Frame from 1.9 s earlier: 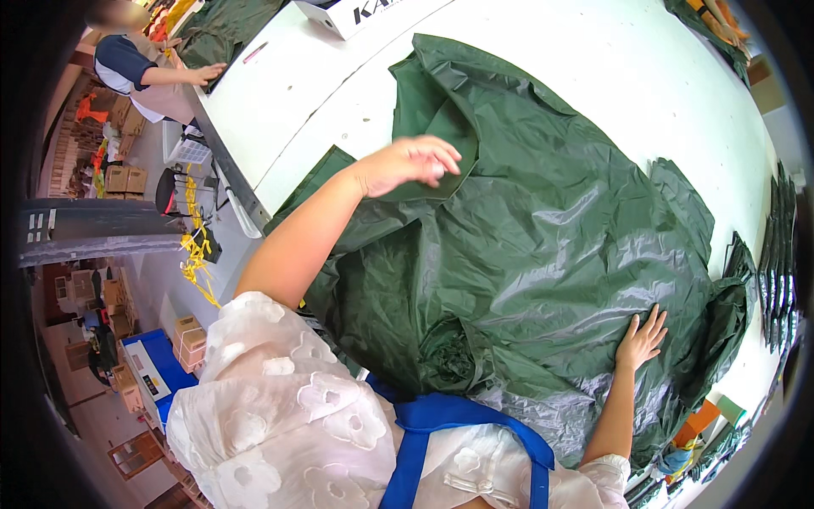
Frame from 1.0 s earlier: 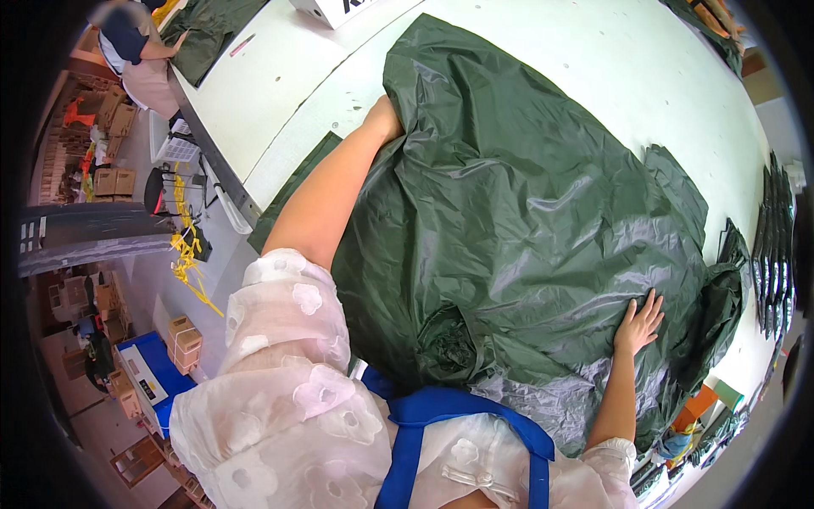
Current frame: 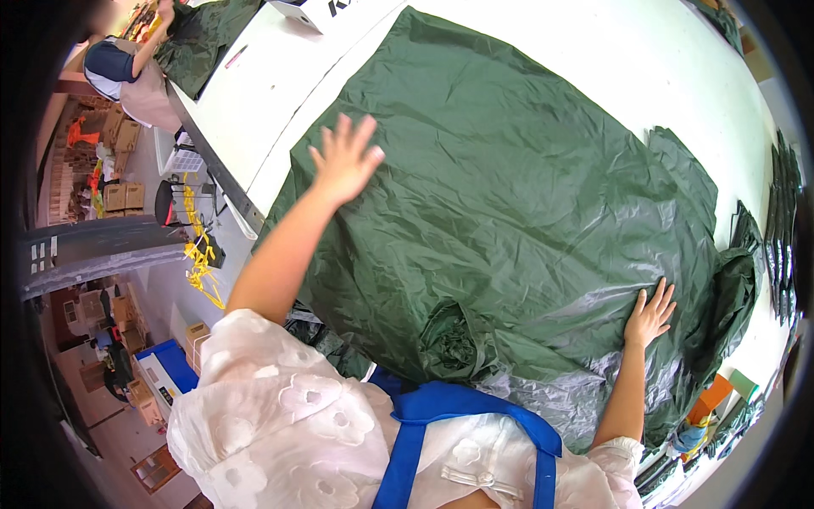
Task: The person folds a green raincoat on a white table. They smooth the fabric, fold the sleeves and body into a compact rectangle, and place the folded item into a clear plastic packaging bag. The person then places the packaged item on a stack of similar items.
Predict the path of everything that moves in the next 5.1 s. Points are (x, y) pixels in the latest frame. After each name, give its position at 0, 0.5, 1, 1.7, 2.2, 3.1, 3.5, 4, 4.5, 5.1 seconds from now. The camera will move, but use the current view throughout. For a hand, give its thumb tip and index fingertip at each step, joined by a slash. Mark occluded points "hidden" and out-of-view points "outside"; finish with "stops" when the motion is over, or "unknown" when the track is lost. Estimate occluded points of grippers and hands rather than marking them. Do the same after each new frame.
dark green raincoat: (515, 223) (504, 241) (521, 269) (560, 308) (532, 303) (516, 330) (547, 286) (580, 324) (531, 310) (463, 268)
left hand: (376, 144)/(361, 112) (420, 215)/(417, 174) (473, 320)/(465, 304) (417, 249)/(414, 226) (368, 263)/(346, 235) (294, 190)/(271, 157) (496, 313)/(517, 286) (479, 298)/(499, 272) (483, 317)/(499, 287) (272, 195)/(260, 184)

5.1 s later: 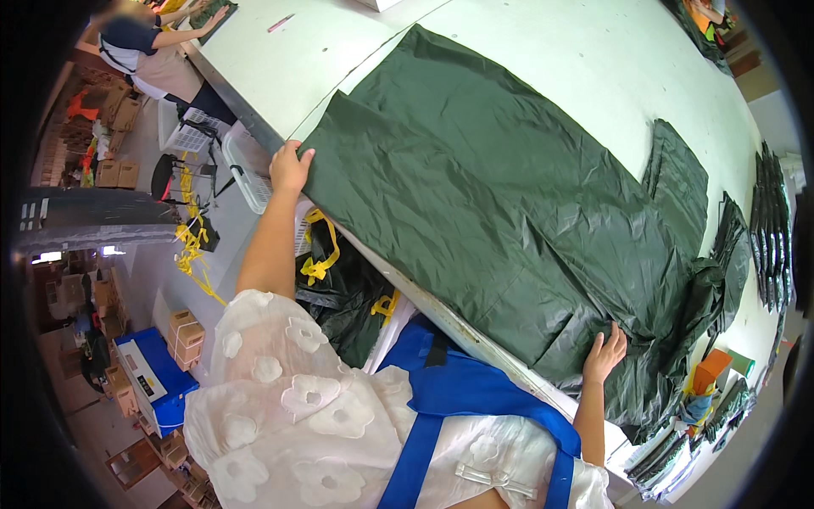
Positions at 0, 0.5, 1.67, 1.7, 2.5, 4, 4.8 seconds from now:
dark green raincoat: (502, 223) (531, 221) (623, 286) (624, 287) (615, 301) (633, 309) (565, 244)
left hand: (312, 148)/(299, 137) (491, 130)/(503, 106) (606, 140)/(585, 130) (626, 167)/(605, 138) (687, 251)/(680, 242) (669, 295)/(682, 269) (504, 130)/(519, 119)
right hand: (597, 338)/(613, 325) (587, 336)/(605, 326) (658, 354)/(674, 334) (658, 355)/(674, 335) (665, 367)/(666, 364) (670, 317)/(680, 306) (657, 274)/(674, 263)

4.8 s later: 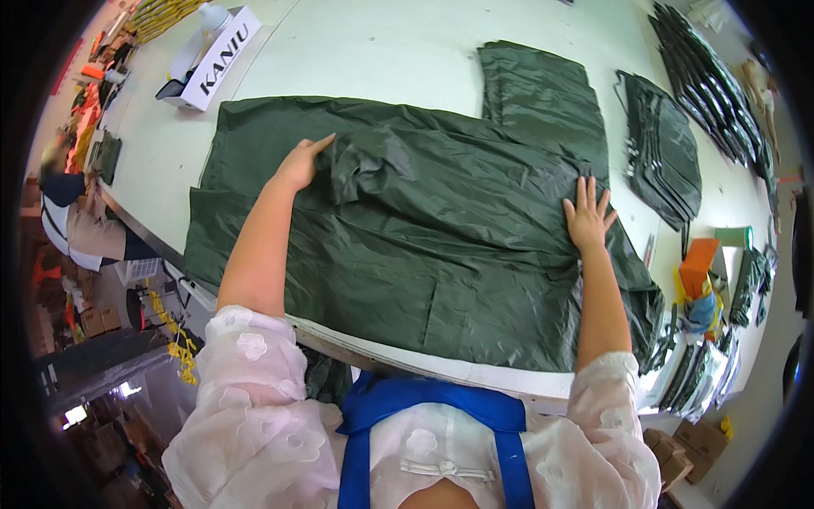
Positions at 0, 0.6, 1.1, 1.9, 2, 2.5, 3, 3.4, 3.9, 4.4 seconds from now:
dark green raincoat: (426, 229) (415, 214) (417, 225) (425, 297) (436, 300) (458, 301) (394, 274) (352, 266) (319, 256) (298, 238)
left hand: (315, 161)/(327, 142) (330, 150)/(330, 142) (361, 112)/(365, 98) (342, 310)/(341, 281) (360, 304)/(359, 269) (369, 301)/(368, 267) (352, 290)/(348, 256) (311, 235)/(309, 208) (221, 180)/(217, 178) (204, 245)/(185, 240)
right hand: (566, 201)/(582, 178) (571, 171)/(582, 152) (584, 175)/(583, 153) (549, 367)/(547, 358) (562, 354)/(560, 339) (644, 300)/(642, 295) (412, 329)/(404, 295) (425, 327)/(418, 294) (351, 293)/(348, 259) (289, 309)/(276, 279)

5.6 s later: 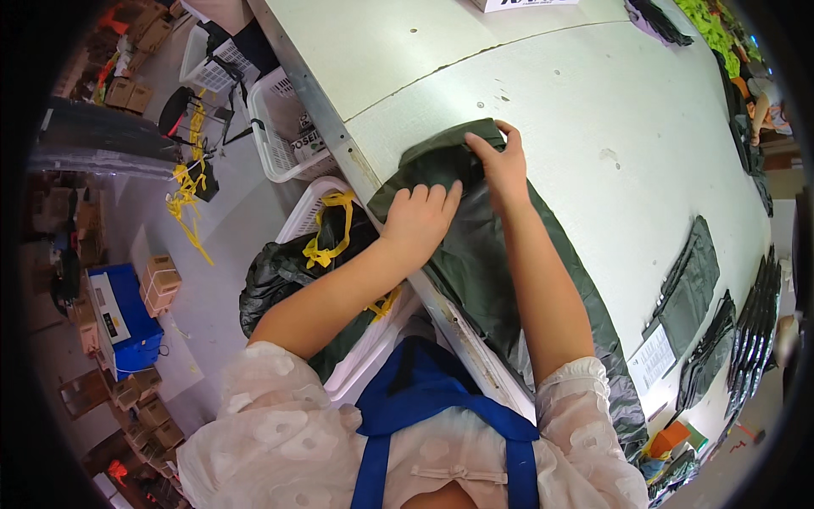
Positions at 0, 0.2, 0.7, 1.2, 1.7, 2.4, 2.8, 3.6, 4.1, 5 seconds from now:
dark green raincoat: (490, 261) (498, 265) (507, 267) (506, 270) (506, 275) (606, 404) (591, 413) (563, 410) (562, 395) (570, 390)
left hand: (434, 218)/(453, 192) (419, 228)/(438, 199) (452, 244)/(463, 229) (465, 257)/(471, 237) (548, 354)/(566, 334) (575, 359)/(590, 326) (553, 344)/(569, 318) (542, 339)/(558, 311) (519, 354)/(539, 330) (585, 304)/(588, 291)
right hand: (473, 140)/(491, 131) (496, 155)/(498, 142) (516, 161)/(530, 138) (462, 166)/(456, 153) (457, 177)/(450, 178) (626, 469)/(631, 468) (597, 477)/(601, 476) (551, 482)/(555, 475) (581, 449)/(597, 450) (606, 437)/(615, 434)

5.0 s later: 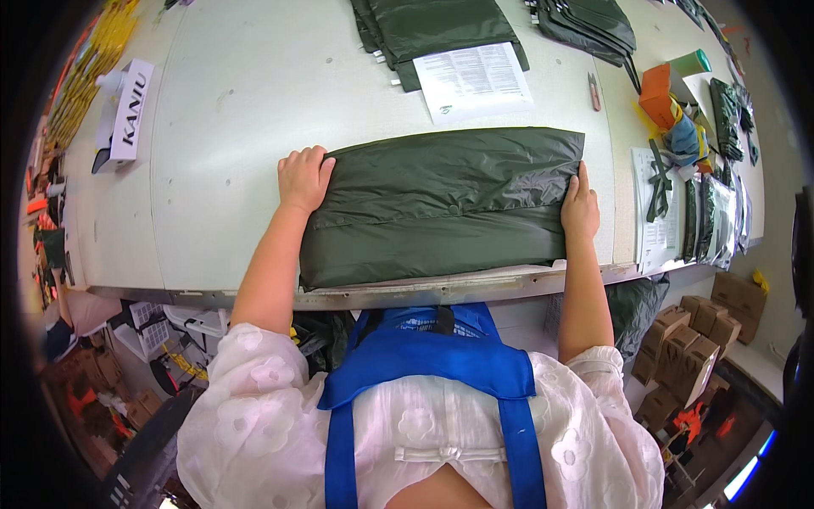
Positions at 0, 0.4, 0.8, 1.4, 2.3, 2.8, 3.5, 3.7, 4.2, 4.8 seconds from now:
dark green raincoat: (439, 207) (441, 206) (438, 207) (448, 204) (449, 207) (440, 209) (528, 213) (532, 199) (523, 196) (473, 190)
left hand: (328, 162)/(323, 152) (352, 217)/(347, 182) stops
right hand: (574, 179)/(584, 164) (531, 179)/(544, 148) (530, 203)/(544, 174) (588, 209)/(593, 193) (604, 215)/(602, 200) (536, 192)/(556, 165) (483, 193)/(463, 177) (489, 200)/(476, 182) (562, 279)/(552, 273) (526, 232)/(517, 230)

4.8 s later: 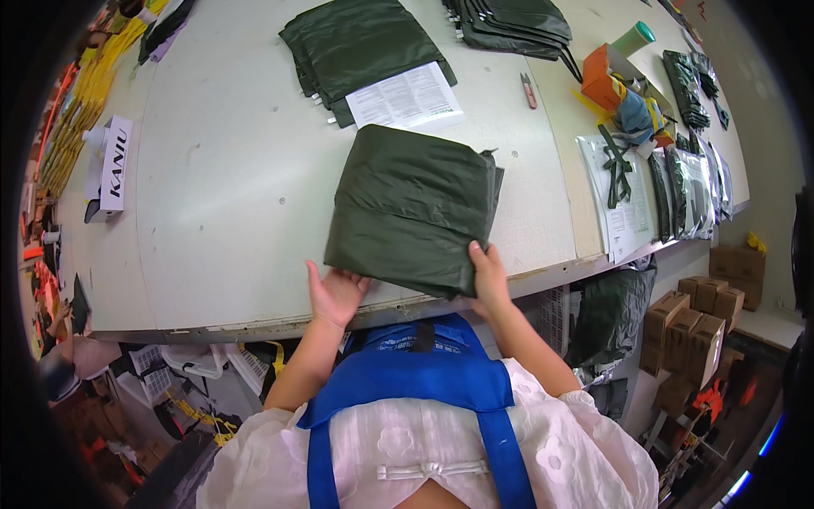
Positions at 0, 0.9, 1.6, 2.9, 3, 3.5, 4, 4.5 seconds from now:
dark green raincoat: (413, 210) (389, 211) (389, 213) (378, 229) (374, 230) (376, 241) (372, 300) (448, 217)
left hand: (315, 257)/(357, 247) (370, 260)/(354, 253) (369, 262)/(350, 256) (413, 274)/(401, 265) (412, 272)/(402, 264) (427, 277)/(435, 279) (343, 284)/(339, 265) (357, 116)/(320, 116)
right hand: (470, 241)/(465, 241) (478, 185)/(454, 167) (450, 185)/(443, 166) (444, 212)/(434, 187) (440, 222)/(431, 191) (432, 280)/(422, 221) (444, 311)/(418, 271) (496, 267)/(501, 220)

